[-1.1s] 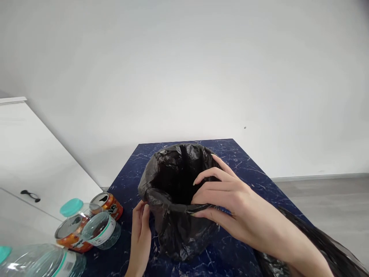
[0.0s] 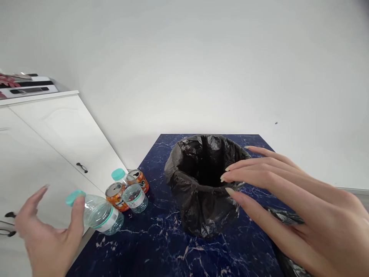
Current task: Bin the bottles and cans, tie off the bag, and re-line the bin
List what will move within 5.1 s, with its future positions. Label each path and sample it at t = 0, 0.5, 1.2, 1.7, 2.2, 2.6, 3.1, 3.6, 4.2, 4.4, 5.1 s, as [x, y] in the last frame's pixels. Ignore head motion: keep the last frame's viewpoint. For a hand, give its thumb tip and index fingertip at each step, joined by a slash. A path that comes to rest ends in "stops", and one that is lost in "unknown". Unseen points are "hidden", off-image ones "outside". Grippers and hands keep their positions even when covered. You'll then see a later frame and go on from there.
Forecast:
clear bottle with teal cap: [99, 214] [134, 191] [208, 144] [199, 164] [199, 180] stops
clear bottle with teal cap: [131, 192] [131, 192] [131, 192] [131, 192] [131, 192] [131, 192] [127, 198] [190, 144] [215, 162] [222, 181] [222, 181]
right hand: [239, 196]/[227, 186] [246, 186]/[234, 175] [228, 167]/[219, 156] [229, 169]/[219, 158] [230, 171]/[219, 160] [238, 169]/[225, 159] [233, 173]/[221, 160] [237, 170]/[225, 160] [245, 154]/[231, 151] [242, 156]/[230, 152] [240, 172]/[227, 157]

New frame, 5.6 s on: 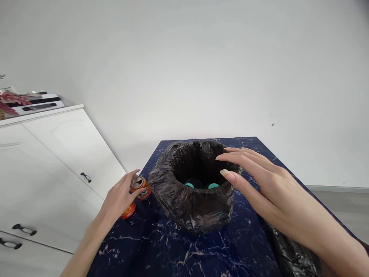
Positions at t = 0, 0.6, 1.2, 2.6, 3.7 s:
orange soda can: [141, 187] [188, 159] [184, 166] stops
orange soda can: [127, 209] [127, 209] [127, 209] [202, 159] [198, 186]
left hand: [141, 185]/[138, 171] [190, 166]/[183, 134] [150, 157]/[145, 148] [205, 166]/[197, 130] [155, 145]/[163, 154]
right hand: [225, 177]/[216, 162] [227, 176]/[218, 162] [228, 177]/[219, 162] [231, 176]/[221, 161] [239, 151]/[234, 155]

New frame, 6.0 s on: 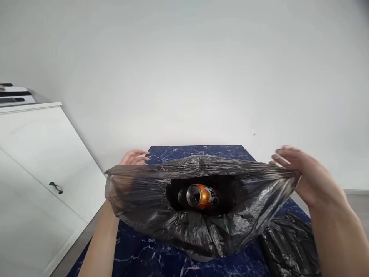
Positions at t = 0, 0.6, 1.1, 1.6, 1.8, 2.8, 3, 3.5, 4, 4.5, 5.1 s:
black trash bag: [202, 206] [206, 192] [207, 186] [203, 187] [203, 186] [201, 211] [204, 217] [201, 221] [202, 215] [207, 217] [206, 223]
left hand: [145, 161]/[144, 152] [149, 158]/[168, 153] [139, 154]/[144, 155] [140, 186]/[166, 149] [155, 202]/[173, 152] [153, 159]/[163, 181] [166, 166]/[173, 191] [196, 188]/[187, 198] [176, 169]/[175, 167] [192, 191]/[190, 217] [169, 167]/[174, 198]
right hand: [279, 150]/[283, 152] [277, 157]/[265, 153] [284, 147]/[285, 141] [280, 202]/[237, 180] [267, 201]/[228, 176] [220, 137]/[220, 163] [194, 151]/[207, 175] [189, 194]/[186, 204] [200, 165]/[204, 187] [211, 147]/[210, 164] [188, 175]/[195, 193]

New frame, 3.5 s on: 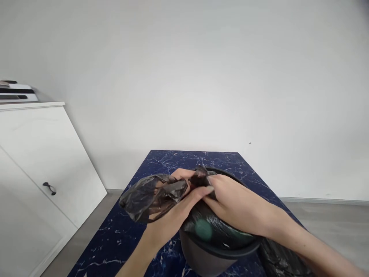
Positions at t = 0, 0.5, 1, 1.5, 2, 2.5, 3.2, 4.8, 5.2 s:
black trash bag: [210, 215] [213, 209] [218, 210] [216, 216] [215, 219] [209, 233] [216, 215] [218, 214] [209, 218]
left hand: [207, 186]/[198, 196] [189, 170]/[186, 168] [203, 189]/[200, 212] [183, 168]/[186, 195] [190, 180]/[191, 185] [215, 222]/[219, 198] [202, 198]/[198, 188] [207, 199]/[206, 193] [203, 182]/[204, 194]
right hand: [198, 193]/[196, 201] [210, 166]/[213, 186] [220, 152]/[219, 166] [199, 175]/[205, 192] [194, 198]/[188, 183] [176, 215]/[184, 219] [204, 163]/[187, 170] [227, 180]/[213, 182] [220, 184]/[207, 187]

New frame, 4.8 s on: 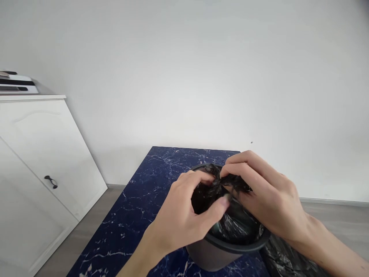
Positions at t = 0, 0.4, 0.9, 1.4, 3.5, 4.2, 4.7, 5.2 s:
mauve plastic waste bin: [220, 240] [220, 240] [220, 240] [220, 240] [226, 219] [222, 208] [213, 202] [199, 196]
black trash bag: [228, 209] [221, 213] [221, 209] [222, 210] [324, 130] [278, 170] [270, 174] [263, 177]
left hand: [216, 194]/[215, 188] [213, 177]/[213, 189] [203, 171]/[200, 183] [185, 162]/[181, 172] [235, 263]/[238, 220] [230, 238]/[222, 236] [213, 222]/[211, 220] [201, 213]/[198, 213]
right hand: [237, 176]/[223, 177] [231, 179]/[218, 182] [239, 201]/[237, 209] [249, 209]/[249, 204] [364, 89]/[348, 113] [296, 149]/[297, 154] [274, 157]/[275, 156] [237, 170]/[238, 172]

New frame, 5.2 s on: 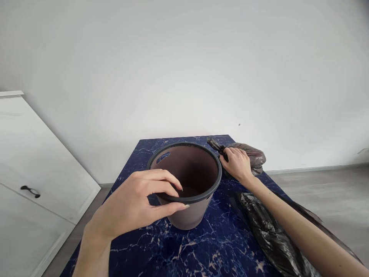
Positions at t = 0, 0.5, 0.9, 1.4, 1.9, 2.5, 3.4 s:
mauve plastic waste bin: [186, 185] [185, 185] [186, 183] [182, 177] stops
black trash bag: [247, 158] [244, 162] [241, 163] stops
black trash bag: [280, 235] [280, 235] [280, 235] [280, 235] [280, 235] [305, 240] [278, 252]
left hand: [181, 203]/[178, 204] [182, 203]/[179, 204] [186, 206]/[186, 195] [215, 222]/[225, 229] [220, 257]/[216, 268] outside outside
right hand: [222, 154]/[223, 156] [216, 165]/[214, 162] [254, 196]/[253, 189] [271, 243]/[270, 230] [325, 238]/[339, 224] outside/[328, 253] outside

